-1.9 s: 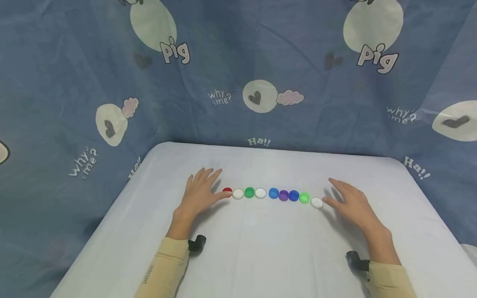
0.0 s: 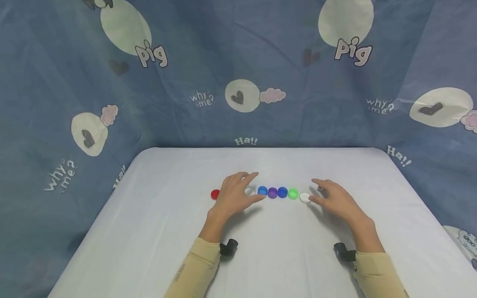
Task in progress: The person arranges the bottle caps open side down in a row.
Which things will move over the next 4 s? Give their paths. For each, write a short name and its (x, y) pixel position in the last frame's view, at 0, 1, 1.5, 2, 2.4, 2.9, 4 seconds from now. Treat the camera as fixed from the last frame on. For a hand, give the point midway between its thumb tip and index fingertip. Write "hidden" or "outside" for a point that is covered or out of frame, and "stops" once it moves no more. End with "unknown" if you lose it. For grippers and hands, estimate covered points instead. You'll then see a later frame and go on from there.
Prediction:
left hand: (253, 184) (279, 187) (286, 190) (293, 192) (296, 194) (296, 196) (295, 192)

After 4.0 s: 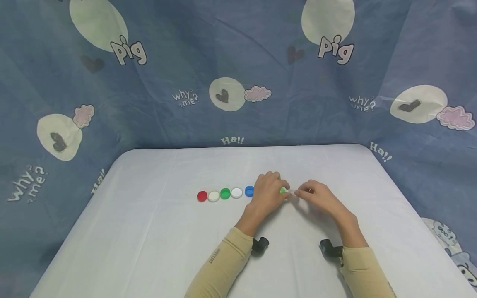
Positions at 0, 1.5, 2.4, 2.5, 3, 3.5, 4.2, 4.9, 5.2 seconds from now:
left hand: (282, 191) (283, 185) (285, 188) (285, 188) (285, 189) (282, 190) (271, 190) (272, 189) (273, 187)
right hand: (289, 191) (289, 185) (289, 189) (290, 190) (291, 191) (290, 190) (277, 191) stops

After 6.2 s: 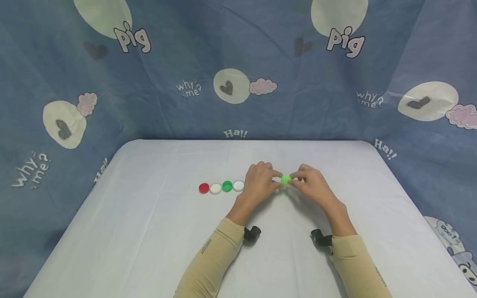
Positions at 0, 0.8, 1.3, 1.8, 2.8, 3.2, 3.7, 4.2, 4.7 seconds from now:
left hand: (276, 180) (276, 180) (276, 180) (275, 183) (272, 182) (267, 181) (263, 185) (264, 182) (265, 180)
right hand: (281, 180) (282, 178) (280, 181) (280, 182) (279, 183) (273, 182) (266, 184) stops

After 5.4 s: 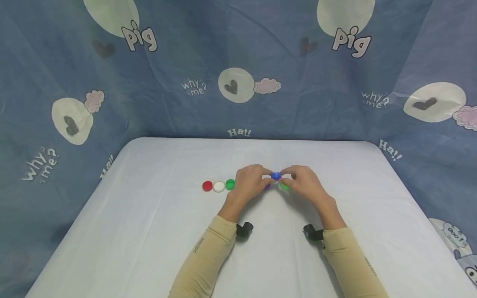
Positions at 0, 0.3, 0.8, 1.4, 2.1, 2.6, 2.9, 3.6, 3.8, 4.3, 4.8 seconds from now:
left hand: (267, 176) (267, 177) (269, 176) (269, 177) (268, 178) (267, 182) (268, 182) (260, 183) (257, 183) (258, 181) (260, 179)
right hand: (272, 177) (273, 178) (275, 179) (274, 178) (272, 180) (271, 182) (271, 183) (264, 181) stops

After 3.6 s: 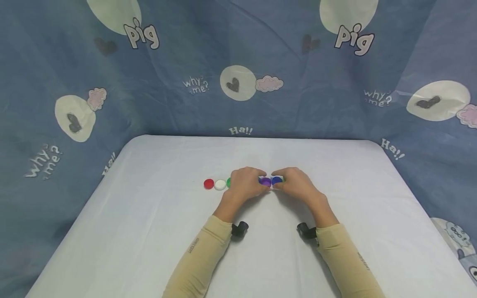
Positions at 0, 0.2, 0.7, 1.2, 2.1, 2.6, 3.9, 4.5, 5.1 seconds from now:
purple bottle cap: (266, 182) (266, 182) (266, 179) (269, 177) (267, 172) (269, 174) (267, 176) (266, 179) (265, 182)

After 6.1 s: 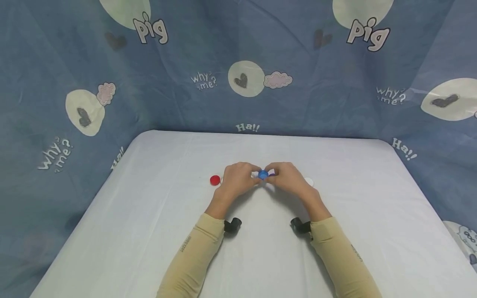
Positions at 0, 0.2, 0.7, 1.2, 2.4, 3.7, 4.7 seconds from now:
left hand: (254, 174) (254, 172) (254, 172) (254, 171) (254, 174) (253, 176) (242, 178)
right hand: (257, 175) (257, 174) (258, 171) (259, 171) (259, 173) (258, 176) (244, 179)

